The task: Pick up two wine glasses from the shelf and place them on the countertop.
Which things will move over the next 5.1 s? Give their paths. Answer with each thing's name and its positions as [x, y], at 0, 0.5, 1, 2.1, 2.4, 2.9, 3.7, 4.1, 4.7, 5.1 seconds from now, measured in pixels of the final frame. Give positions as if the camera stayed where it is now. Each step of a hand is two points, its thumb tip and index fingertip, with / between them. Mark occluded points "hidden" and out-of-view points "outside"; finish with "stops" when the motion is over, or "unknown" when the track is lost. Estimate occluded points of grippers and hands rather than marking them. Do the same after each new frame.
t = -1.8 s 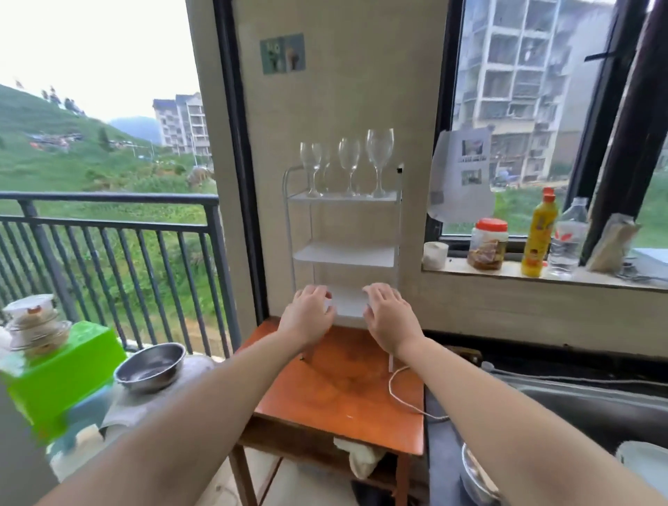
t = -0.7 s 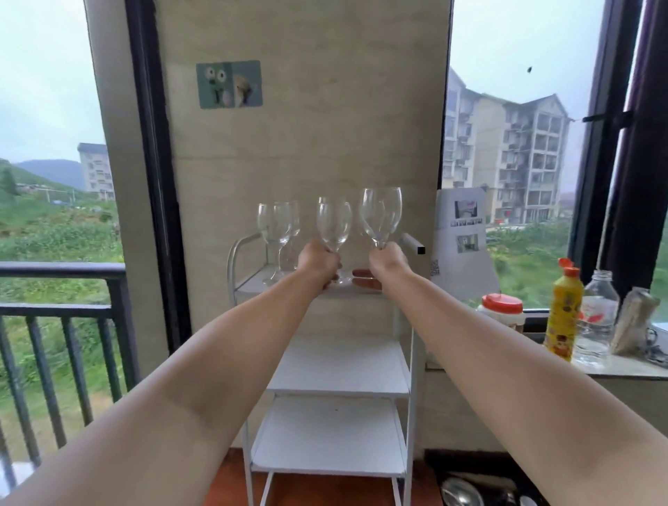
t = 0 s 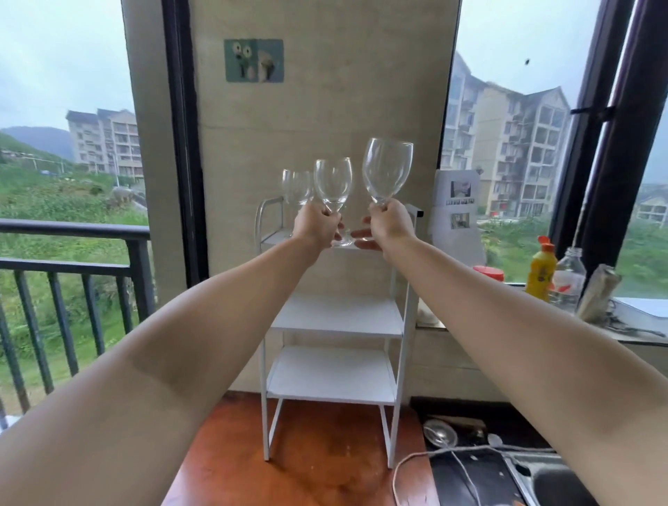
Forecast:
small clear wine glass: [334, 198] [305, 333] outside hidden hidden hidden hidden hidden hidden hidden
large clear wine glass: [384, 190] [414, 339] outside hidden hidden hidden hidden hidden hidden hidden
left hand: [332, 216]/[339, 226] [313, 354]/[316, 372] outside unknown
right hand: [376, 205]/[368, 212] [394, 357]/[383, 364] outside unknown

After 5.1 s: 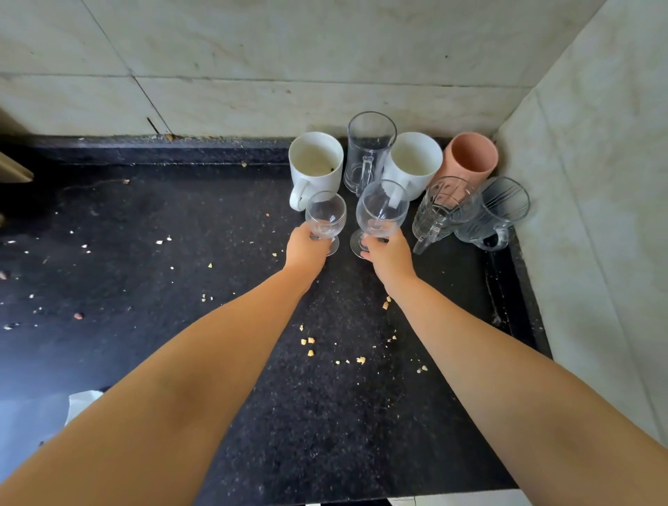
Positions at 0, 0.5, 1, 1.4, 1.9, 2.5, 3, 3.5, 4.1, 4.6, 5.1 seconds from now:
left hand: [327, 234]/[328, 232] [287, 261]/[281, 250] [20, 463]/[19, 438] outside unknown
right hand: [364, 234]/[368, 223] [342, 267]/[341, 268] [110, 423]/[90, 395] outside unknown

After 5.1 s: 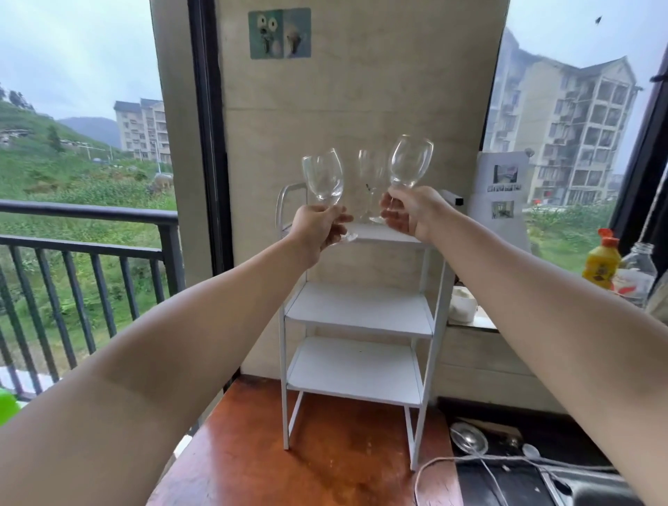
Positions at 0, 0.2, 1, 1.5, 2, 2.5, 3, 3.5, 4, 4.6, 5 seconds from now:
small clear wine glass: [326, 192] [330, 211] outside hidden hidden hidden hidden hidden hidden hidden hidden
small clear wine glass: [407, 177] [418, 194] outside hidden hidden hidden hidden hidden hidden hidden hidden
left hand: [340, 209]/[346, 214] [346, 230]/[351, 236] outside unknown
right hand: [389, 192]/[383, 198] [397, 211]/[391, 218] outside unknown

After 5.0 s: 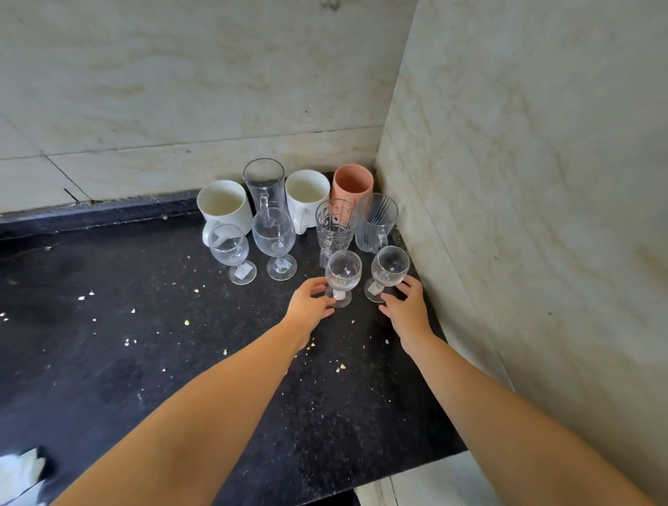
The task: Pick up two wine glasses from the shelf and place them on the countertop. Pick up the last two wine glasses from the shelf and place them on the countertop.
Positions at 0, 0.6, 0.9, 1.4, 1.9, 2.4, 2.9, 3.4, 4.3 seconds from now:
left hand: [331, 301]/[331, 282] [273, 284]/[269, 253] [134, 368]/[114, 329] outside unknown
right hand: [383, 295]/[398, 275] [331, 290]/[322, 248] [219, 343]/[196, 306] outside unknown

